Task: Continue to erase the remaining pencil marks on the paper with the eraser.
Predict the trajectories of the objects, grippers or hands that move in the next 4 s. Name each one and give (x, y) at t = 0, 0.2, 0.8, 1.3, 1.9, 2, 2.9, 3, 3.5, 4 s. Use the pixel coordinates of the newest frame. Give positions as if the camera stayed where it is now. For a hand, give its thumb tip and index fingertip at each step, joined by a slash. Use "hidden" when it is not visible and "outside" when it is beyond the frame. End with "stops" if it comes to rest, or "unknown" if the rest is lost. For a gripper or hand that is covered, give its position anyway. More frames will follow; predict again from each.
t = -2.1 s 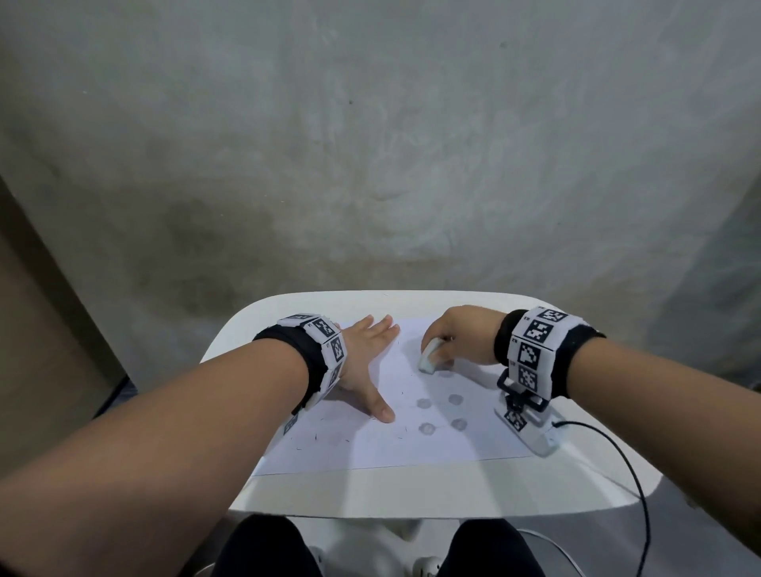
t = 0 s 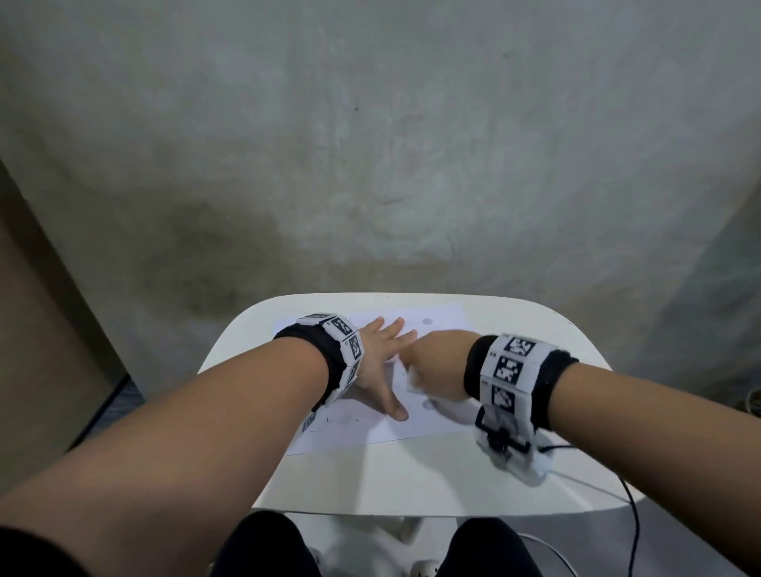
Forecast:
white eraser: (413, 377) (408, 387) (428, 374) (435, 370) (428, 371) (412, 398) (430, 392) (435, 382) (423, 364) (412, 375)
right hand: (425, 381)/(413, 359) (418, 375)/(412, 364) (434, 371)/(427, 371) (446, 370)/(440, 369) (435, 371)/(431, 371) (428, 404)/(414, 392) (434, 382)/(434, 391) (440, 375)/(440, 385) (429, 361)/(433, 368) (416, 373)/(423, 379)

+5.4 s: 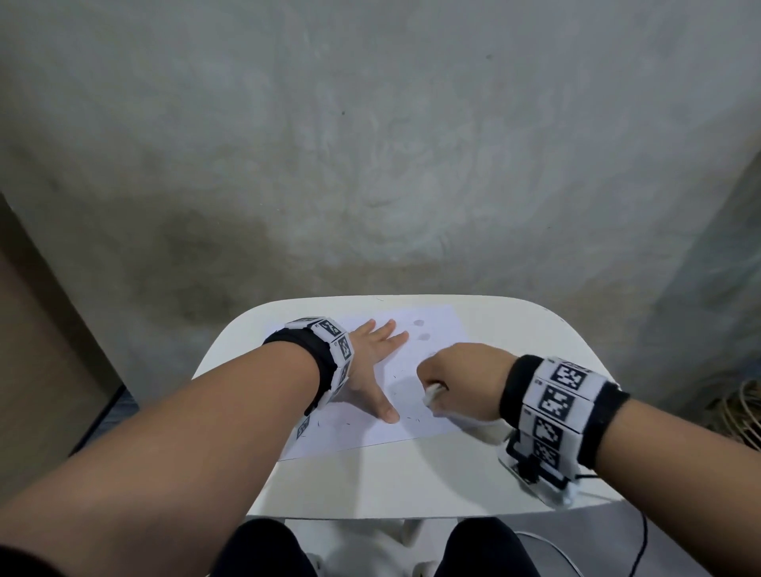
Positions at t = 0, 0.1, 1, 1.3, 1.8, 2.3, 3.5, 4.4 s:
white eraser: (433, 394) (435, 399) (429, 332) (428, 307) (401, 330) (409, 329) (410, 332) hidden
left hand: (389, 420)/(404, 332) (389, 419)/(404, 332) (378, 431)/(402, 339) (400, 386)/(398, 308) (401, 392)/(404, 316) stops
right hand: (437, 392)/(447, 394) (436, 402)/(448, 402) (433, 331)/(424, 341) (423, 311)/(417, 305) (410, 323)/(413, 331) (418, 320)/(422, 323) (418, 322)/(419, 324) (415, 338)/(416, 334)

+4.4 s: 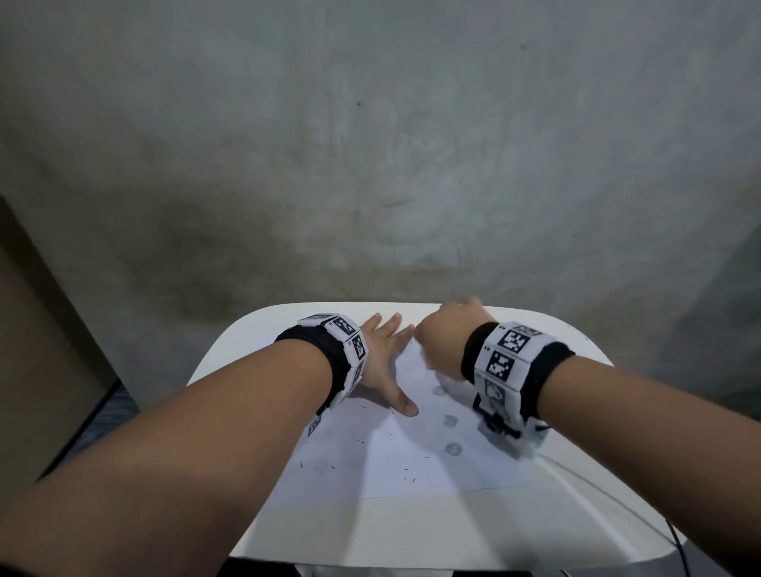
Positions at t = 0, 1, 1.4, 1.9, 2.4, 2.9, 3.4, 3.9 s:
white eraser: hidden (430, 356) (442, 349) (462, 330) (420, 395) (427, 389) (432, 391) (431, 400)
left hand: (409, 414)/(415, 324) (409, 414)/(412, 325) (409, 414)/(412, 324) (413, 410)/(424, 322) (414, 429)/(427, 335) stops
right hand: (428, 354)/(429, 349) (433, 353)/(440, 358) (444, 354)/(452, 355) (454, 336)/(449, 337) (429, 384)/(419, 377) (436, 383)/(428, 367) (439, 378)/(433, 361) (434, 387)/(430, 369)

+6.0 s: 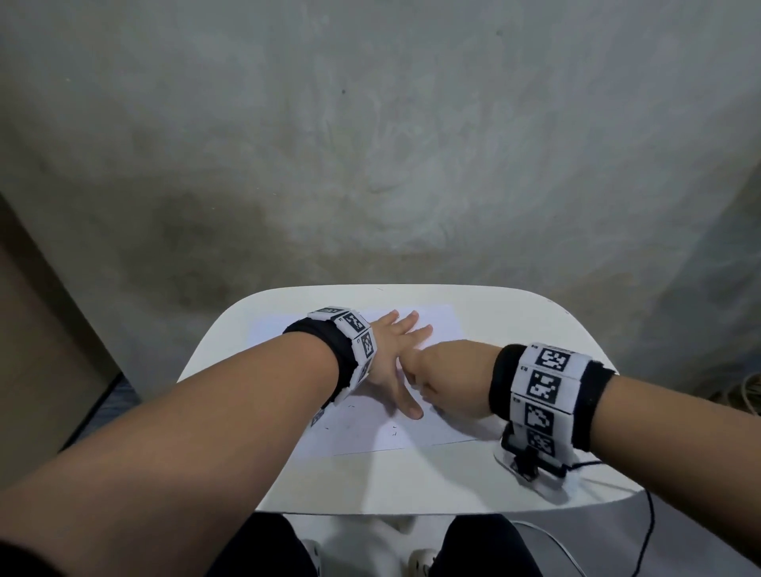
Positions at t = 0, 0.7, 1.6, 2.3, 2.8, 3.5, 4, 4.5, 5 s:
white eraser: hidden (434, 376) (436, 373) (439, 381) (425, 414) (427, 401) (439, 392) (448, 380) (436, 363)
left hand: (410, 417)/(427, 328) (412, 416)/(429, 326) (412, 415)/(428, 328) (413, 432)/(443, 341) (402, 422)/(443, 342) (409, 434)/(443, 343) (409, 433)/(441, 340) stops
right hand: (428, 377)/(419, 372) (459, 391)/(435, 375) (440, 374)/(427, 371) (440, 374)/(435, 358) (427, 412)/(413, 405) (433, 395)/(424, 388) (446, 399)/(438, 388) (450, 386)/(443, 373) (433, 373)/(431, 359)

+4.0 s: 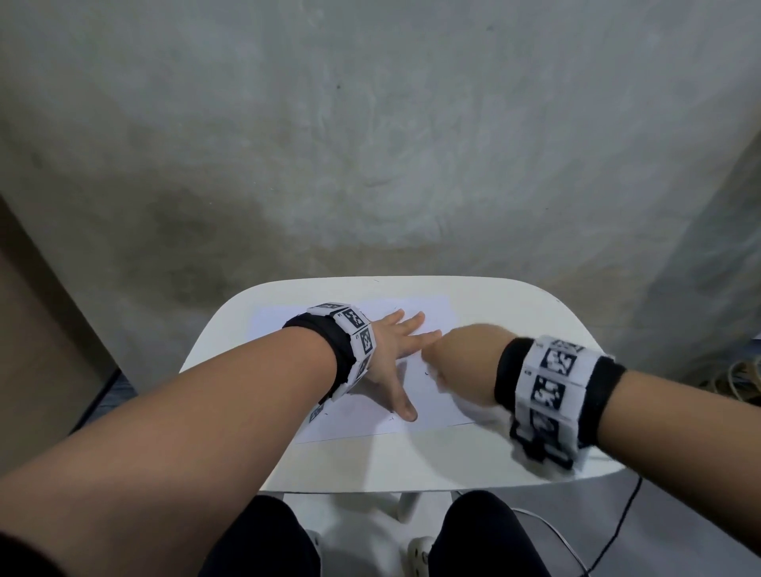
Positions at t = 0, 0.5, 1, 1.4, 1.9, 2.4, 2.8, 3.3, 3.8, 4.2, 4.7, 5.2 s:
white eraser: (435, 377) (444, 366) (432, 350) (443, 293) (403, 340) (391, 350) (386, 344) (398, 387) (423, 389) (421, 307) (408, 351) (405, 357)
white sheet of paper: (365, 364) (365, 364) (365, 364) (365, 364) (365, 364) (365, 364) (365, 364) (365, 364) (365, 364) (396, 354) stops
left hand: (407, 417)/(437, 329) (408, 418)/(437, 330) (408, 421)/(437, 325) (418, 395)/(429, 302) (379, 381)/(387, 298) (379, 383)/(389, 299) (379, 382)/(392, 299) (375, 383)/(386, 298) (382, 382)/(388, 299) (408, 361)/(406, 283) (362, 374)/(383, 298) (363, 372)/(383, 298)
right hand: (442, 383)/(434, 373) (446, 371)/(439, 359) (430, 359)/(427, 346) (434, 302)/(438, 303) (404, 344)/(405, 343) (398, 351)/(394, 349) (389, 348)/(381, 353) (403, 383)/(404, 388) (424, 387)/(431, 391) (428, 309)/(432, 309) (415, 348)/(422, 351) (412, 362)/(418, 361)

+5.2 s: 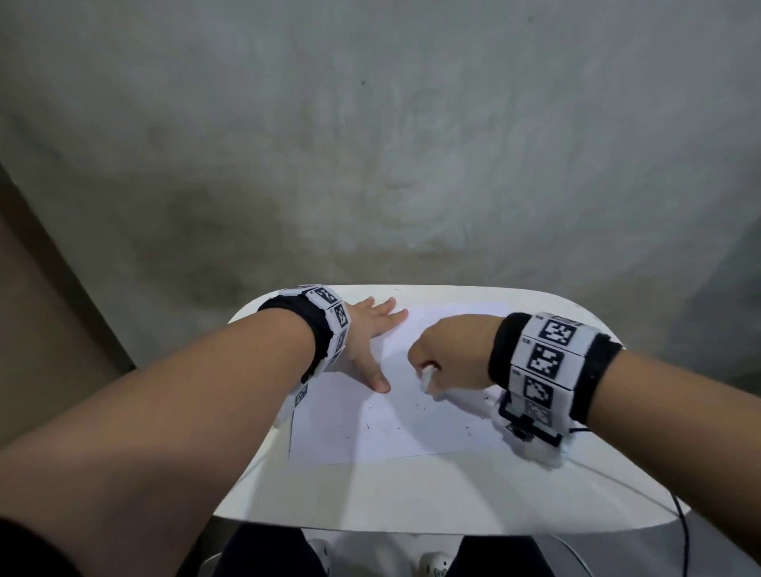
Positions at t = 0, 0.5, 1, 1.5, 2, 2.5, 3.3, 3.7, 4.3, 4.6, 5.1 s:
white eraser: (428, 378) (432, 383) (424, 411) (400, 366) (386, 412) (381, 398) (379, 375) (374, 392) (364, 407) (393, 301) (352, 324)
left hand: (381, 390)/(403, 309) (382, 389)/(403, 307) (382, 390)/(402, 308) (381, 377)/(394, 301) (344, 374)/(357, 314) (346, 376)/(357, 315) (346, 375)/(358, 314) (346, 377)/(358, 316) (348, 378)/(356, 313) (346, 375)/(348, 307) (346, 378)/(349, 305)
right hand: (436, 384)/(443, 384) (437, 386)/(439, 389) (423, 415)/(431, 416) (402, 375)/(403, 380) (391, 402)/(397, 410) (386, 387)/(392, 395) (380, 382)/(384, 383) (373, 394)/(377, 398) (368, 402)/(372, 408) (395, 309)/(402, 311) (358, 324)/(362, 330)

